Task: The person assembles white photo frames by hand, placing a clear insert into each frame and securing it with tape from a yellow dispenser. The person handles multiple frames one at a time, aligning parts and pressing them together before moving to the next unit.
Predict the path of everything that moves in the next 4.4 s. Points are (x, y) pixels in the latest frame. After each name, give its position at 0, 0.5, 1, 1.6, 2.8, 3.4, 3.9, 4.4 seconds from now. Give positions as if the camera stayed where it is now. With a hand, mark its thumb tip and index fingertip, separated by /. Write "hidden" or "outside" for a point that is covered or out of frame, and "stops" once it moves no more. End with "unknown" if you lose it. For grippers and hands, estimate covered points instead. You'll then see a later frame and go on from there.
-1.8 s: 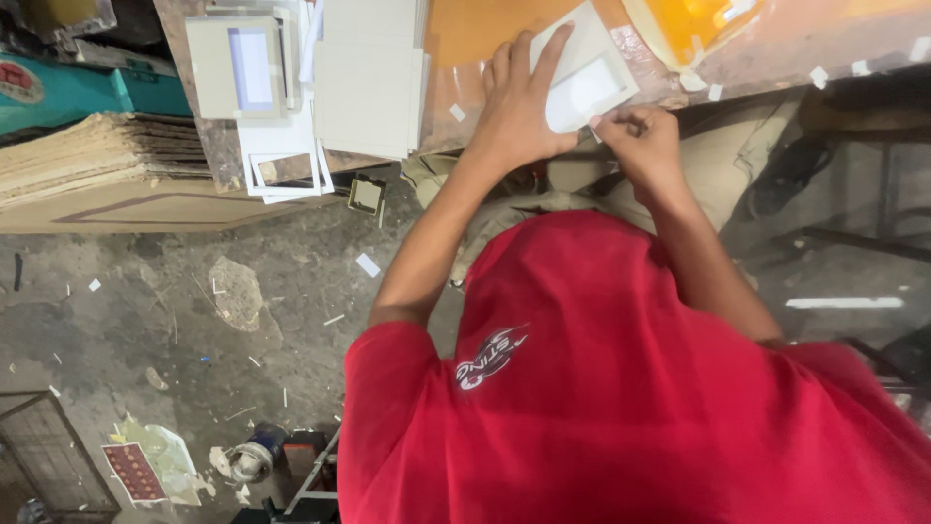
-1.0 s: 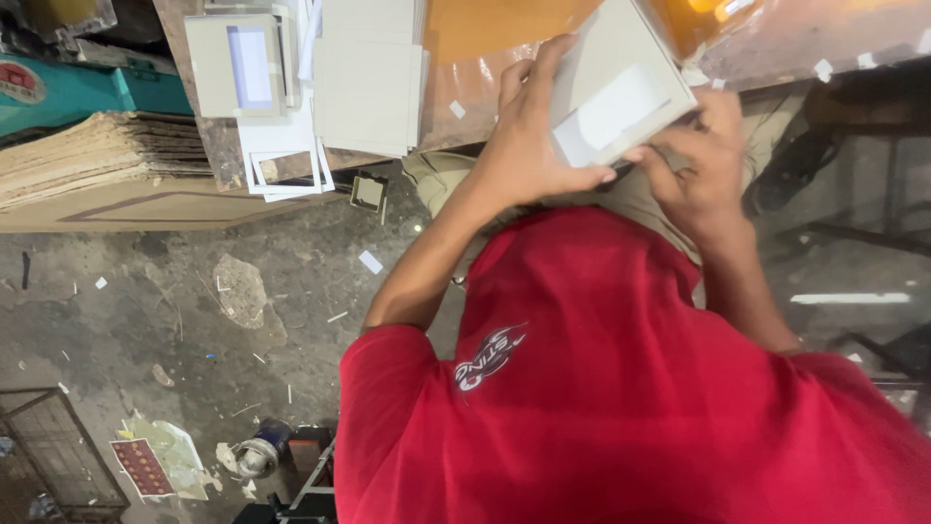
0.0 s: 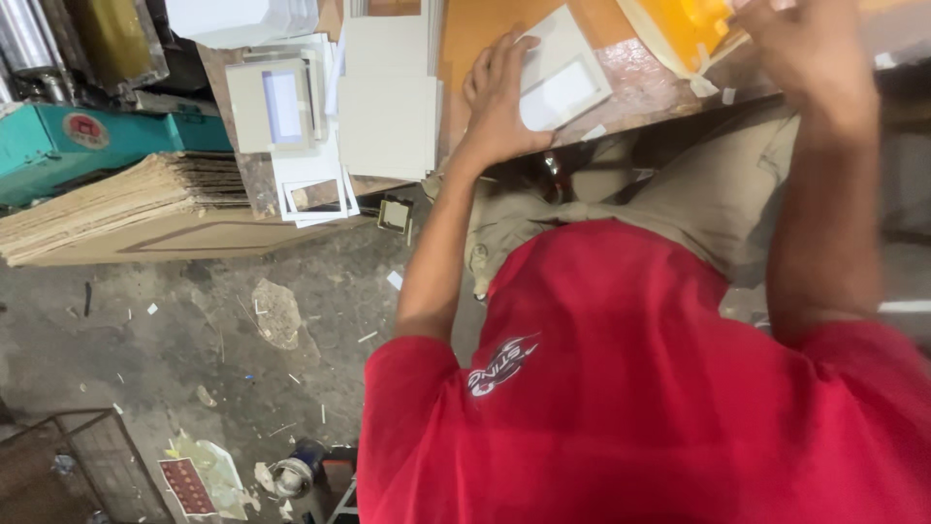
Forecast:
white photo frame: (559, 73) (552, 69) (535, 41) (536, 39) (536, 41) (526, 42) (592, 112) (524, 62)
left hand: (547, 136)/(533, 37) (537, 136)/(534, 43) (545, 82)/(507, 8) (550, 80)/(507, 19) (552, 66)/(490, 7) (552, 95)/(481, 28) (589, 172)/(550, 92) (546, 118)/(494, 52)
right hand: (754, 7)/(760, 3) (808, 52)/(821, 30) (630, 119)/(670, 49) (563, 56)/(587, 8) (560, 57)/(585, 41) (568, 83)/(572, 82) (607, 90)/(630, 79) (766, 9)/(769, 12)

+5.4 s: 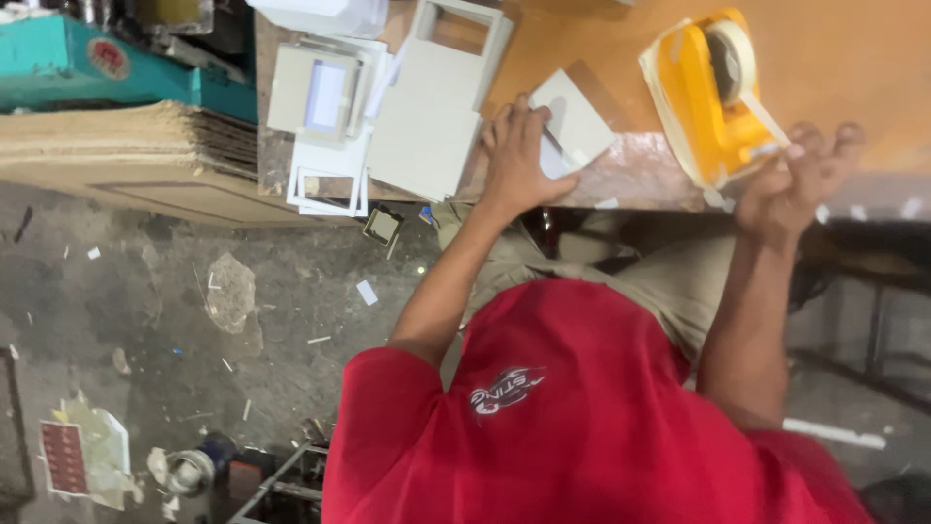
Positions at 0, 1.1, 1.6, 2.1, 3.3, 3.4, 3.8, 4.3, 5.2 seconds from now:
white photo frame: (567, 125) (569, 120) (570, 131) (581, 131) (595, 148) (594, 149) (601, 151) (611, 159) (622, 177)
left hand: (573, 176)/(544, 110) (562, 162)/(550, 77) (567, 165)/(541, 97) (575, 166)/(556, 91) (602, 207)/(576, 119) (603, 208)/(575, 123) (606, 213)/(576, 137) (621, 218)/(586, 153) (564, 207)/(620, 159)
right hand: (790, 151)/(843, 129) (673, 212)/(692, 210) (585, 152)/(618, 140) (580, 151)/(614, 139) (615, 197)/(627, 159) (616, 198)/(629, 160) (619, 200)/(636, 159) (625, 204)/(651, 161) (652, 186)/(673, 131)

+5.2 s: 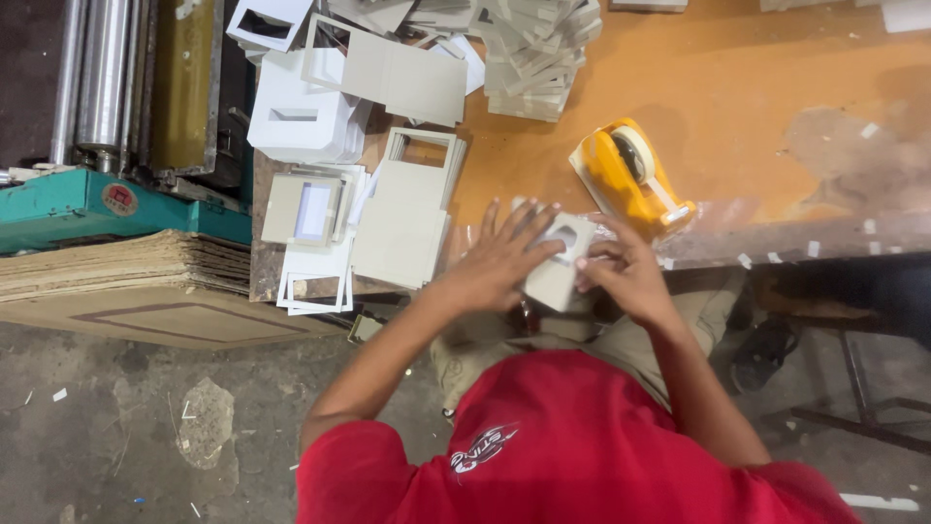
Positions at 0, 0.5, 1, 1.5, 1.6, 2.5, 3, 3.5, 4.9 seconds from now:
white photo frame: (560, 259) (546, 225) (547, 231) (543, 220) (545, 218) (540, 227) stops
left hand: (518, 289)/(555, 245) (515, 286)/(539, 226) (546, 277)/(535, 203) (549, 263)/(525, 204) (548, 260)/(525, 203) (542, 263)/(519, 207) (536, 264)/(512, 202) (538, 259)/(512, 203) (536, 268)/(515, 207)
right hand: (586, 265)/(594, 220) (630, 241)/(643, 220) (672, 219)/(677, 214) (680, 210)/(683, 209) (685, 216)/(703, 208) (746, 272)/(747, 266) (569, 266)/(587, 255) (546, 252)/(568, 248) (544, 250)/(567, 252)

